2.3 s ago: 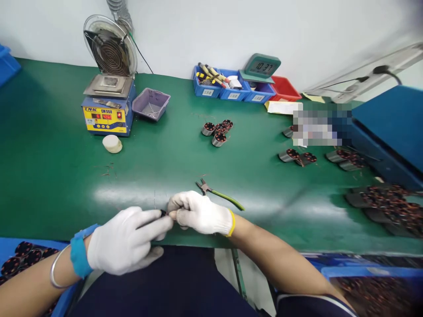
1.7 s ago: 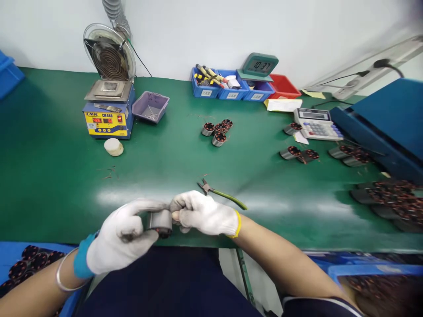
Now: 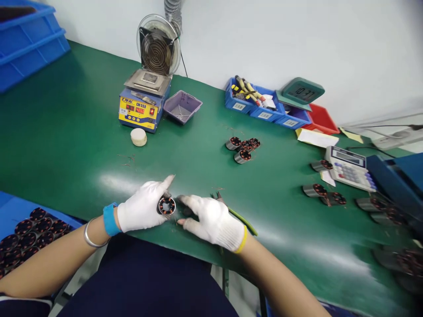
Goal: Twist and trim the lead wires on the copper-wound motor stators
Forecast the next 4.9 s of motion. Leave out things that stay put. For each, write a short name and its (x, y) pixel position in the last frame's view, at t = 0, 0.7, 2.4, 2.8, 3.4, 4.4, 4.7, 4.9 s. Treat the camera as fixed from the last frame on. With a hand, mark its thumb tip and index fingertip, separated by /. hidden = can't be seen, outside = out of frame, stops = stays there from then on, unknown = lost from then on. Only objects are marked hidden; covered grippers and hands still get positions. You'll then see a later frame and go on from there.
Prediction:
copper-wound motor stator: (166, 206) (165, 206) (183, 207) (180, 229) (181, 236) (173, 207) (167, 208) (171, 207)
left hand: (166, 212)/(174, 176) (166, 214)/(171, 175) (186, 210)/(187, 207) (178, 238)/(176, 229) (192, 227)/(195, 212) (174, 211)/(172, 210) (168, 210)/(163, 210) (171, 206)/(164, 207)
right hand: (179, 221)/(176, 199) (179, 219)/(175, 199) (196, 214)/(194, 218) (196, 231)/(194, 232) (199, 237)/(196, 241) (191, 211)/(182, 202) (213, 210)/(204, 207) (190, 215)/(187, 209)

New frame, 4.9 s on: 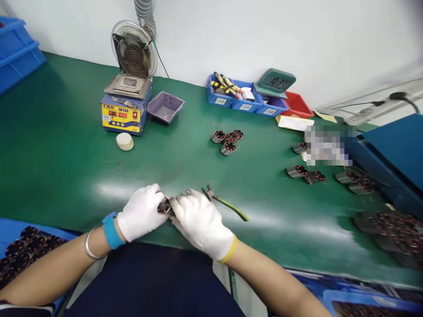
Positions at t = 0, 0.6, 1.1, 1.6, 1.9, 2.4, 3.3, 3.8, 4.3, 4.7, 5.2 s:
copper-wound motor stator: (164, 206) (158, 205) (159, 204) (155, 207) (162, 201) (159, 196) (159, 197) (152, 208) (152, 195) (155, 193) (157, 193)
green-handled cutting pliers: (216, 201) (216, 201) (216, 201) (216, 201) (219, 205) (220, 196) (194, 210) (201, 207) (205, 213) (195, 213) (190, 207)
left hand: (164, 205)/(157, 207) (164, 207)/(155, 202) (166, 207)/(154, 202) (164, 208)/(156, 202) (168, 201)/(164, 200) (171, 198)/(165, 199) (168, 197)/(165, 200) (160, 208)/(163, 192) (158, 198)/(162, 188) (164, 191)/(161, 195) (166, 191)/(163, 196)
right hand: (182, 211)/(180, 206) (182, 197)/(181, 198) (182, 192)/(179, 197) (207, 187)/(202, 187) (215, 232)/(228, 202) (225, 210)/(224, 191) (195, 235)/(185, 220) (201, 228)/(189, 215) (199, 235)/(190, 218) (189, 233)/(183, 220) (182, 222)/(179, 216)

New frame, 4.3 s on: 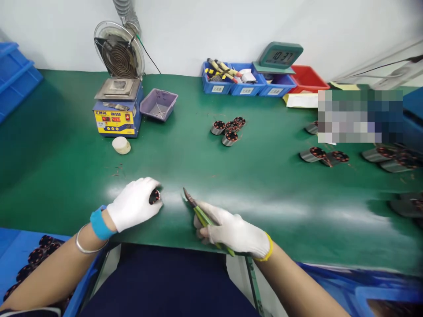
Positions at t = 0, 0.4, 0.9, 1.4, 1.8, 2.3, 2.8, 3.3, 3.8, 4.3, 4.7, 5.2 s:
copper-wound motor stator: (155, 196) (158, 194) (160, 194) (146, 199) (242, 167) (299, 150) stops
green-handled cutting pliers: (200, 213) (186, 214) (183, 208) (204, 204) (204, 204) (211, 206) (265, 179) (257, 182) stops
copper-wound motor stator: (217, 128) (217, 128) (217, 128) (217, 128) (217, 128) (217, 128) (217, 128) (217, 128) (189, 139) (167, 193) (164, 197) (160, 197)
bunch of three copper-wound stators: (233, 130) (233, 130) (233, 130) (233, 130) (233, 130) (233, 130) (233, 130) (218, 133) (205, 150) (210, 154) stops
left hand: (156, 200)/(160, 189) (162, 192)/(160, 196) (164, 192)/(163, 197) (141, 193)/(134, 172) (148, 196)/(141, 182) (169, 192)/(162, 172) (226, 191)/(218, 164) (173, 169)/(160, 148) (194, 147)/(182, 121) unknown
right hand: (199, 235)/(191, 217) (187, 234)/(183, 220) (182, 222)/(179, 216) (148, 221)/(147, 191) (245, 169)/(250, 158) (208, 231)/(199, 207) (241, 169)/(260, 147) (207, 155)/(210, 129) (203, 168)/(202, 143) (169, 179)/(155, 164) (183, 195)/(183, 185) (169, 206)/(166, 194)

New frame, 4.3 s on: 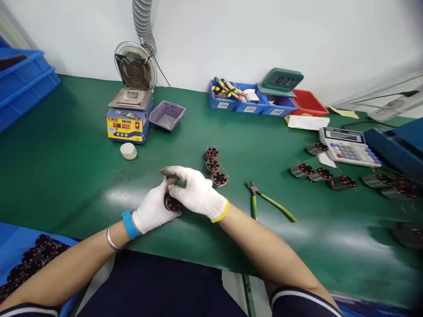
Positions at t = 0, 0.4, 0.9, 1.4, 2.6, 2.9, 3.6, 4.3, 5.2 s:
copper-wound motor stator: (172, 202) (166, 204) (163, 204) (162, 205) (167, 208) (168, 201) (157, 210) (158, 214) (162, 210)
right hand: (174, 188)/(161, 172) (186, 204)/(186, 195) (172, 215)/(170, 202) (186, 210)/(185, 210) (180, 205)/(181, 204) (174, 219)/(174, 222) (169, 214)/(168, 209) (173, 214)/(180, 223) (180, 210)/(182, 216)

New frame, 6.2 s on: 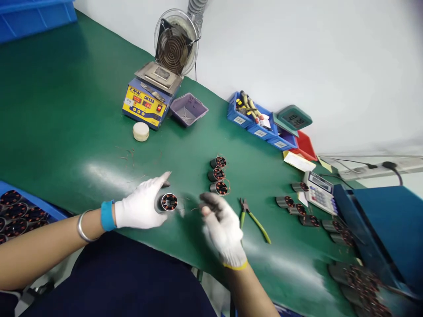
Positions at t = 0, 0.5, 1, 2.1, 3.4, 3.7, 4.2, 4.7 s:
copper-wound motor stator: (167, 203) (171, 204) (172, 201) (166, 205) (166, 208) (172, 212) (172, 230) (170, 218)
left hand: (168, 211)/(171, 173) (172, 211)/(180, 171) (181, 211)/(175, 172) (172, 209)/(168, 186) (168, 217)/(175, 190) (175, 215)/(180, 207) (177, 220)/(174, 214) (173, 197)/(180, 207)
right hand: (197, 208)/(198, 197) (183, 181)/(179, 166) (186, 198)/(185, 177) (178, 197)/(175, 196) (182, 214)/(179, 212) (184, 215)/(181, 217) (185, 224)/(183, 225) (186, 218)/(183, 214)

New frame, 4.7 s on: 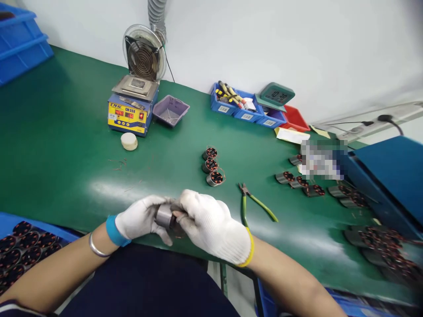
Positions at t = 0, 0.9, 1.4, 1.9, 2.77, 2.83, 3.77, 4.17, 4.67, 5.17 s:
copper-wound motor stator: (166, 217) (158, 206) (161, 207) (161, 209) (160, 209) (160, 209) (159, 213) (159, 217) (163, 213) (167, 224)
left hand: (164, 197)/(176, 205) (161, 210)/(159, 211) (165, 213)/(162, 209) (165, 215)/(163, 211) (161, 215)/(160, 213) (161, 214)/(159, 212) unknown
right hand: (180, 213)/(178, 211) (206, 203)/(207, 195) (170, 217)/(170, 201) (170, 225)/(169, 199) (167, 216)/(168, 201) (172, 210)/(171, 198) (174, 217)/(173, 214) (176, 224)/(173, 222) (179, 220)/(177, 224) (181, 222)/(177, 226)

